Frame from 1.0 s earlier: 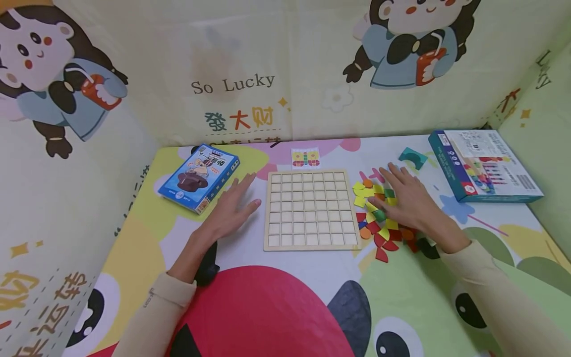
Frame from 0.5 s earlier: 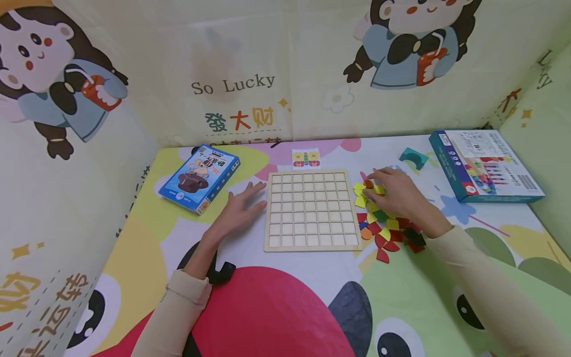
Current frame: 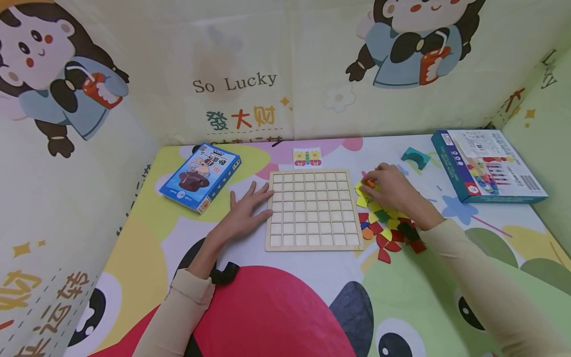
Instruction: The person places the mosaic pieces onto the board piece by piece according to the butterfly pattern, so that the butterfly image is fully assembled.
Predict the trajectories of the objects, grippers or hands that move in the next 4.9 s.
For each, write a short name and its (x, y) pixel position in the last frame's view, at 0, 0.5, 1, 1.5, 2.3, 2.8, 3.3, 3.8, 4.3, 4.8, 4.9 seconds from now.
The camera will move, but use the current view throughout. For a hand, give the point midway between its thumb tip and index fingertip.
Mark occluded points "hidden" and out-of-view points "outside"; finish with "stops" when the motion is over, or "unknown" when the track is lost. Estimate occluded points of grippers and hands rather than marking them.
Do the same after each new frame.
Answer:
yellow curved mosaic piece: (360, 185) (360, 185) (360, 185) (358, 184) (358, 181) (359, 177) (357, 176) (341, 175) (298, 184) (278, 187) (277, 186)
right hand: (364, 187) (363, 187) (362, 184) (362, 184) (360, 184) (360, 179) (359, 179) (344, 177) (299, 186) (279, 187) (277, 188)

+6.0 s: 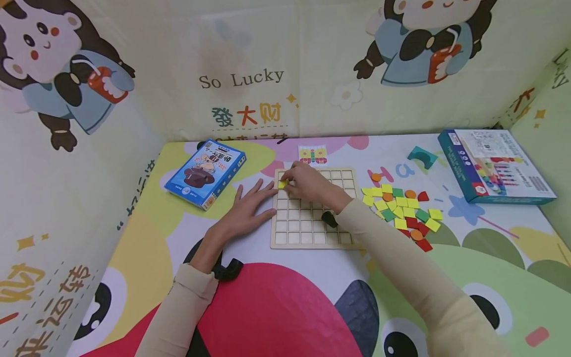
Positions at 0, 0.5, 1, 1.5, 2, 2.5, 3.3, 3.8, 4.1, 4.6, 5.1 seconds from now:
yellow square mosaic piece: (377, 191) (377, 191) (377, 191) (377, 191) (377, 191) (378, 189) (324, 185) (295, 182) stops
right hand: (282, 185) (283, 185) (303, 183) (352, 182) (377, 196) (377, 195) (323, 188) (296, 186) (293, 186) (297, 185) (339, 180)

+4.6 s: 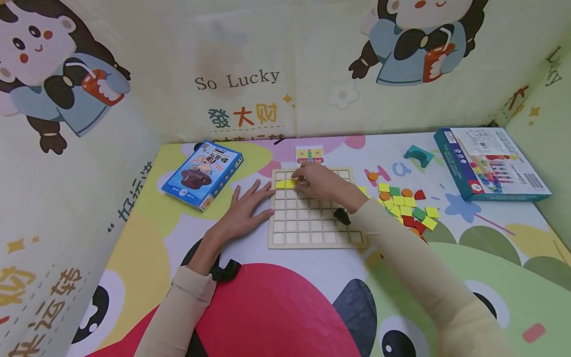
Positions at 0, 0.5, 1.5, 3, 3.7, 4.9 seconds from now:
yellow curved mosaic piece: (363, 189) (363, 190) (363, 190) (360, 186) (362, 186) (347, 183)
right hand: (294, 185) (336, 180) (363, 194) (359, 189) (365, 191) (347, 186)

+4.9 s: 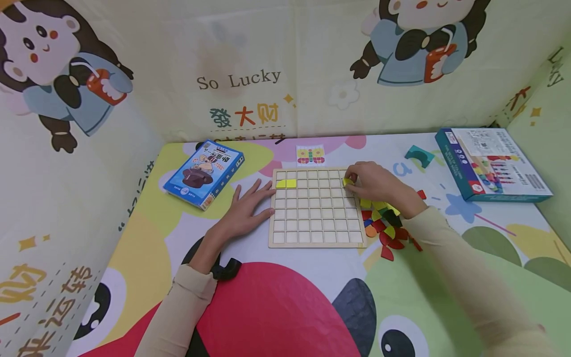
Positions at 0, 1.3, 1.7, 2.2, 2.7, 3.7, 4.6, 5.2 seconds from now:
orange round mosaic piece: hidden (373, 176) (373, 176) (373, 176) (373, 176) (373, 177) (317, 181) (314, 182)
yellow curved mosaic piece: (348, 182) (301, 183) stops
right hand: (347, 186) (303, 188) (300, 188) (301, 186) (330, 177) (374, 178) (316, 184) (311, 187)

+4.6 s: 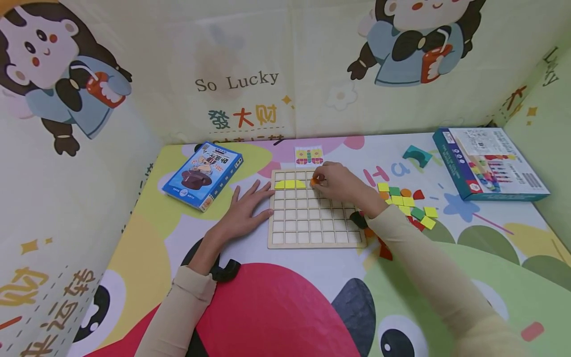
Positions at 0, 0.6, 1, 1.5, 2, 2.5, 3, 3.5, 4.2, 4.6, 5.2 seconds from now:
yellow curved mosaic piece: (376, 205) (376, 205) (376, 205) (376, 205) (376, 205) (375, 206) (372, 207) (336, 191) (323, 183) stops
right hand: (314, 185) (309, 188) (320, 184) (355, 188) (372, 210) (375, 219) (372, 214) (339, 194) (326, 187) (330, 185) (361, 204)

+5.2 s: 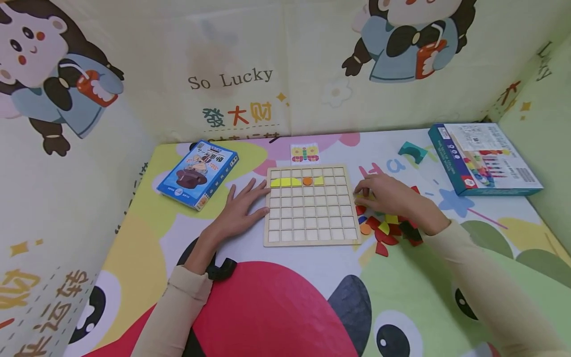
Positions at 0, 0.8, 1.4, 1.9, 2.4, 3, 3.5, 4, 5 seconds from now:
yellow square mosaic piece: (360, 198) (359, 196) (344, 184) (329, 180) stops
right hand: (356, 201) (363, 202) (348, 188) (332, 183) (332, 183) (342, 181) (379, 194) (387, 203) (382, 198)

